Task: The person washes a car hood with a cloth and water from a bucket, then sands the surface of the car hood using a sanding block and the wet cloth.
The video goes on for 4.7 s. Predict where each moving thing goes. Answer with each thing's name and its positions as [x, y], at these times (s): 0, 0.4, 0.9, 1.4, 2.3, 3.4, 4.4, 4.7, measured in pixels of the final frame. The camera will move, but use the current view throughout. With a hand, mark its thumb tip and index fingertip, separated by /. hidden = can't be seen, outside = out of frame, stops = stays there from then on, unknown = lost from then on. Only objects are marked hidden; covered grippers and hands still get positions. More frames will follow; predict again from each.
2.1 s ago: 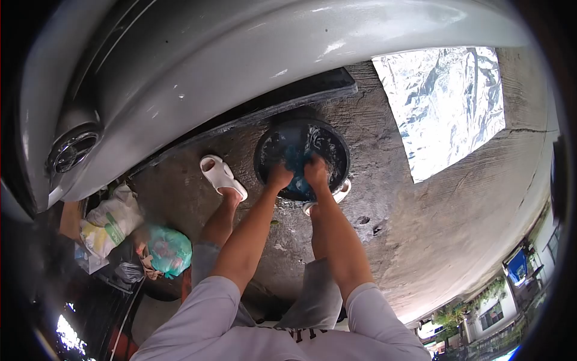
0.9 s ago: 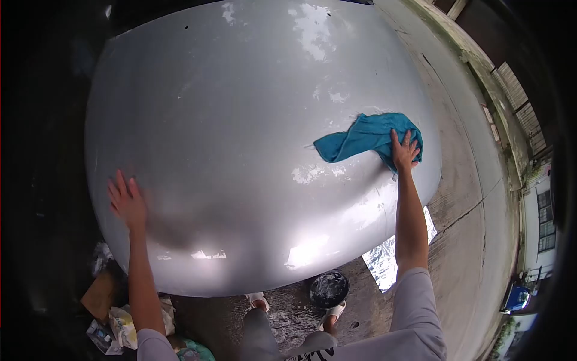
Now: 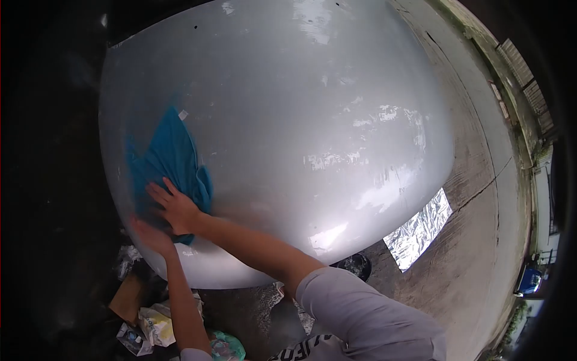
teal cloth: [173, 171] [336, 125] [380, 222] [234, 254] [308, 47] [205, 200] [308, 55] [175, 138]
left hand: [138, 220]/[133, 213] [196, 293]/[185, 287] [332, 291]/[329, 278] [209, 236]/[184, 244] [323, 40]/[316, 27] [224, 186]/[202, 174] [141, 168]/[125, 163] [140, 172]/[126, 166]
right hand: [165, 230]/[151, 210] [320, 136]/[328, 104] [359, 220]/[378, 202] [345, 175]/[351, 154] [348, 173]/[354, 151] [350, 175]/[354, 157] [282, 37]/[294, 26] [151, 159]/[141, 148]

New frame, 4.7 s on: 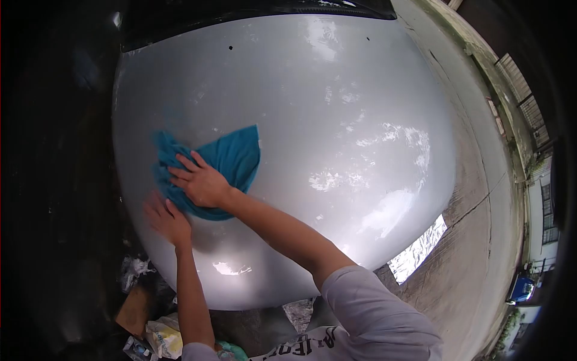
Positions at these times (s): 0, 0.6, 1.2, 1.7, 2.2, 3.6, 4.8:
teal cloth: [212, 171] [396, 91] [259, 81] [428, 118] [412, 208] [335, 280] [391, 260]
left hand: [169, 202]/[152, 194] [268, 123]/[254, 103] [255, 127]/[240, 112] [266, 116]/[255, 102] [267, 135]/[251, 122] [332, 260]/[327, 262] [395, 250]/[398, 241]
right hand: [186, 192]/[174, 179] [396, 80]/[402, 69] [236, 91]/[227, 80] [433, 115]/[438, 109] [407, 201]/[418, 194] [353, 299]/[360, 284] [383, 310]/[383, 307]

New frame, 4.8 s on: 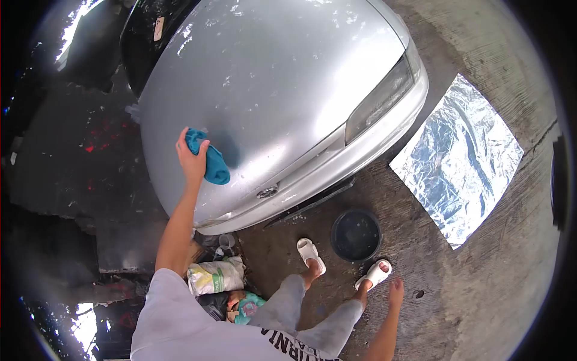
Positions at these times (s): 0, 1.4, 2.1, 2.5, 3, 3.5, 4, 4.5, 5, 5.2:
teal cloth: [206, 156] [216, 128] [212, 129] [213, 125] [323, 32] [315, 33] outside outside outside outside
black bucket: [355, 235] [355, 234] [358, 236] [356, 237] [369, 228] [461, 206] [510, 121] [421, 2] outside outside
left hand: [216, 145]/[204, 134] [227, 131]/[220, 124] [223, 132]/[217, 125] [228, 129]/[221, 122] [345, 39]/[336, 28] [341, 40]/[333, 31] outside outside outside outside
right hand: [393, 283]/[397, 278] [364, 251]/[379, 243] [371, 252]/[384, 246] [370, 250]/[377, 253] [372, 231]/[369, 236] [468, 207]/[466, 215] [517, 114]/[514, 118] outside/[430, 1] outside outside

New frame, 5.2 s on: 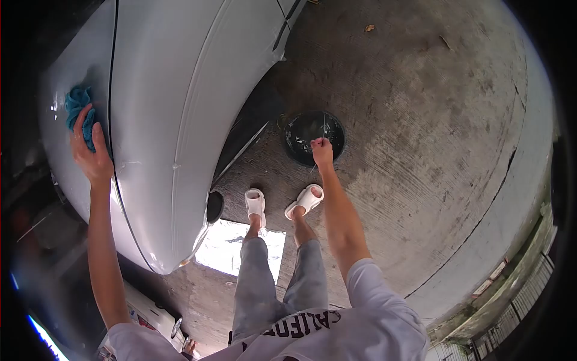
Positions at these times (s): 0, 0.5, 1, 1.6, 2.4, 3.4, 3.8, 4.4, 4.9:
teal cloth: [80, 114] [301, 182] [292, 192] [288, 191] [288, 192] [287, 191] [289, 191] [296, 174] [297, 150]
dark sanding block: hidden hidden hidden [308, 127] hidden hidden [317, 138] [318, 136] [347, 162]
left hand: [95, 121]/[90, 105] [312, 182]/[309, 174] [306, 191]/[302, 186] [306, 190]/[300, 185] [303, 192]/[299, 187] [301, 191]/[296, 186] [306, 189]/[299, 185] [306, 167]/[303, 164] [307, 151]/[306, 141]
right hand: [313, 139]/[316, 143] [320, 135]/[323, 131] [300, 135]/[304, 131] [313, 125]/[312, 124] [319, 136]/[311, 140] [304, 147]/[306, 143] [317, 136]/[315, 134] [317, 132]/[320, 126] [352, 160]/[357, 160]

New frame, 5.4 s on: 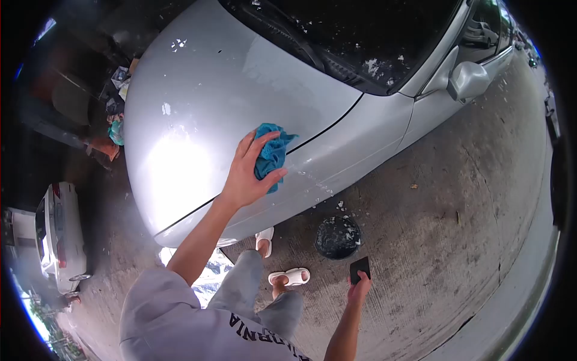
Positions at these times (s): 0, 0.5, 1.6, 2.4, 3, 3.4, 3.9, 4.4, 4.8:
teal cloth: [270, 153] [259, 54] [153, 105] [173, 92] stops
dark sanding block: [360, 270] [354, 214] [259, 46] [312, 94] [282, 60] [298, 70] [282, 58] [295, 134] [337, 99]
left hand: [281, 172]/[274, 133] [274, 49]/[271, 36] [153, 97]/[149, 95] [182, 83]/[175, 79] [180, 84]/[174, 80] stops
right hand: [360, 271]/[368, 268] [358, 207]/[368, 201] [253, 63]/[253, 45] [302, 110]/[302, 84] [270, 77]/[271, 55] [287, 91]/[290, 65] [270, 76]/[272, 53] [285, 136]/[303, 118] [316, 98]/[345, 89]

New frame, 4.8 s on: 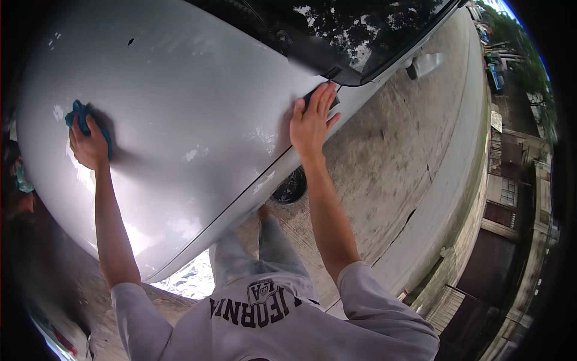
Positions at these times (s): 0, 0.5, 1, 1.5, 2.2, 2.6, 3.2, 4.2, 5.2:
teal cloth: [87, 128] [88, 128] [86, 132] [71, 131] [54, 105] stops
dark sanding block: [321, 100] [310, 103] [321, 113] [245, 78] outside outside outside outside outside
left hand: [88, 115]/[77, 114] [88, 115]/[77, 113] [88, 115]/[77, 114] [78, 114]/[67, 113] [55, 89]/[48, 93] stops
right hand: [296, 99]/[326, 85] [300, 122]/[306, 93] [309, 137]/[308, 105] [235, 103]/[231, 63] [132, 5]/outside [165, 19]/outside outside [156, 7]/outside outside

